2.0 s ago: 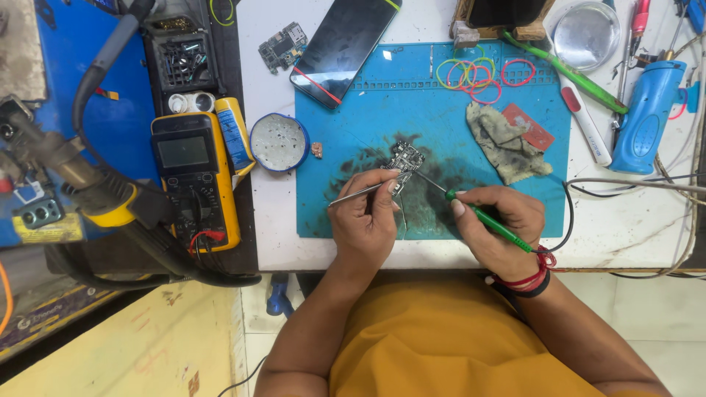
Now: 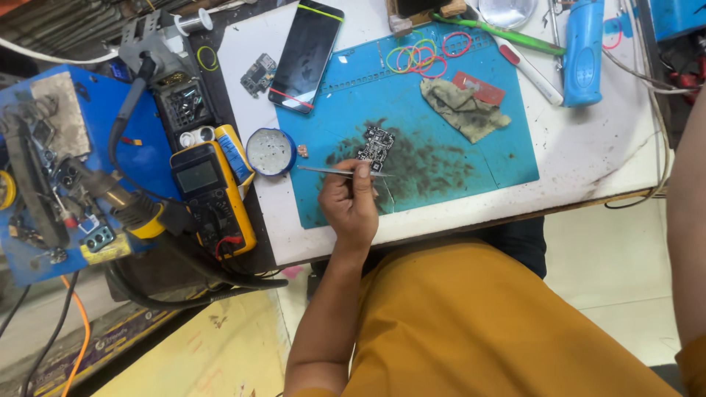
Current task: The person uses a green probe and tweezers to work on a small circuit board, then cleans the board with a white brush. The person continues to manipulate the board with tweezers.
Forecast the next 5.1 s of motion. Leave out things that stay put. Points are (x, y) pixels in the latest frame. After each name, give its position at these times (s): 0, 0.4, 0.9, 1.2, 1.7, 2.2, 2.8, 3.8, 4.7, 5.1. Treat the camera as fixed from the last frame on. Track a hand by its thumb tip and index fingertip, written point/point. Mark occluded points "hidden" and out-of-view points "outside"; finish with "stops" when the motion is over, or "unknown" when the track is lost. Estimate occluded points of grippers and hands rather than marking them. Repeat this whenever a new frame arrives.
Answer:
metal tweezers: (345, 172) (360, 90) (321, 68) stops
white brush with red grip: (525, 69) (525, 69) (485, 40) (517, 65) (434, 130) (386, 132) (378, 137) (438, 121) (420, 120) (409, 133)
green toothbrush: (502, 33) (502, 33) (502, 33) (469, 30) (432, 31) stops
left hand: (364, 166)/(365, 162) (365, 114)/(351, 100) (364, 159)/(332, 123) (376, 160)/(342, 121) (382, 159)/(342, 122) (378, 157)/(339, 122) (374, 156)/(336, 122) (377, 165)/(359, 130) (378, 156)/(369, 126) (378, 156)/(370, 126)
right hand: outside outside (488, 49)/(498, 44) (519, 86)/(525, 73) (467, 154)/(442, 129) (422, 172)/(393, 141) (420, 173)/(391, 145) (436, 128)/(445, 118) (402, 132)/(412, 124) (405, 136)/(417, 128)

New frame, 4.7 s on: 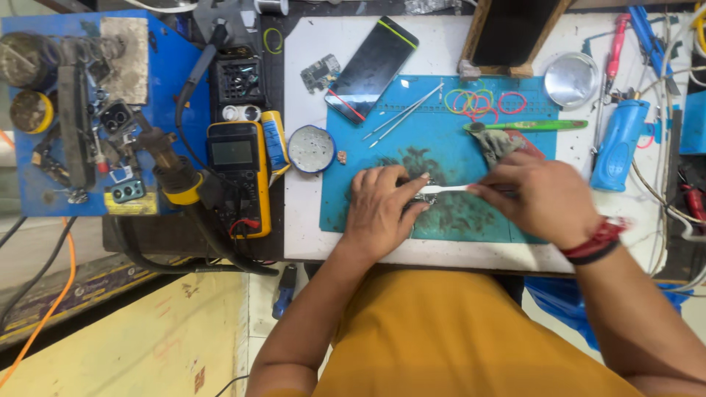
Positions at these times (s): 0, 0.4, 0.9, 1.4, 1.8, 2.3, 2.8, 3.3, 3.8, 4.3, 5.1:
white brush with red grip: (477, 189) (461, 196) (486, 193) (511, 185) (554, 241) (620, 326) (506, 243) (501, 237) (455, 199) (470, 201) (481, 199)
left hand: (425, 206)/(427, 177) (426, 207)/(427, 177) (425, 208)/(426, 177) (418, 212)/(407, 187) (349, 233)/(341, 221) (396, 278)/(386, 269) (433, 250)/(437, 249) (442, 251)/(442, 250) (413, 207)/(402, 176) (416, 205)/(408, 175) (418, 207)/(410, 177)
right hand: (459, 195)/(469, 190) (460, 200)/(471, 194) (481, 198)/(496, 193) (478, 192)/(473, 171) (581, 253)/(584, 228) (544, 270)/(529, 254) (478, 235)/(460, 242) (468, 233)/(464, 233) (436, 197)/(436, 179) (427, 200)/(422, 192) (431, 199)/(429, 194)

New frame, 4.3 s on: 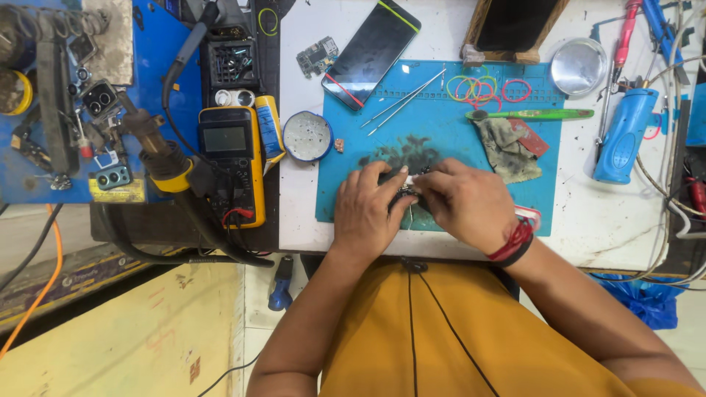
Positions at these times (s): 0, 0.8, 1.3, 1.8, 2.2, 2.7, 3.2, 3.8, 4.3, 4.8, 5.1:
small black circuit board: (409, 186) (411, 186) (423, 192) (421, 186) (422, 188) (423, 189) (422, 190) (423, 187) (429, 184) (428, 189) (426, 191)
white brush with red grip: (469, 197) (480, 195) (465, 189) (496, 188) (500, 184) (492, 181) (496, 178) (493, 175) (515, 178) (496, 170) (489, 175)
left hand: (413, 201)/(405, 170) (415, 203)/(408, 172) (412, 199)/(417, 162) (428, 209)/(421, 163) stops
right hand: (424, 196)/(419, 187) (429, 195)/(427, 189) (447, 183)/(451, 173) (445, 194)/(438, 189) (444, 190)/(439, 184) (444, 193)/(436, 188) (444, 186)/(436, 180) (443, 188)/(436, 184) (465, 173)/(467, 163) (449, 181)/(443, 174) (446, 184)/(439, 177)

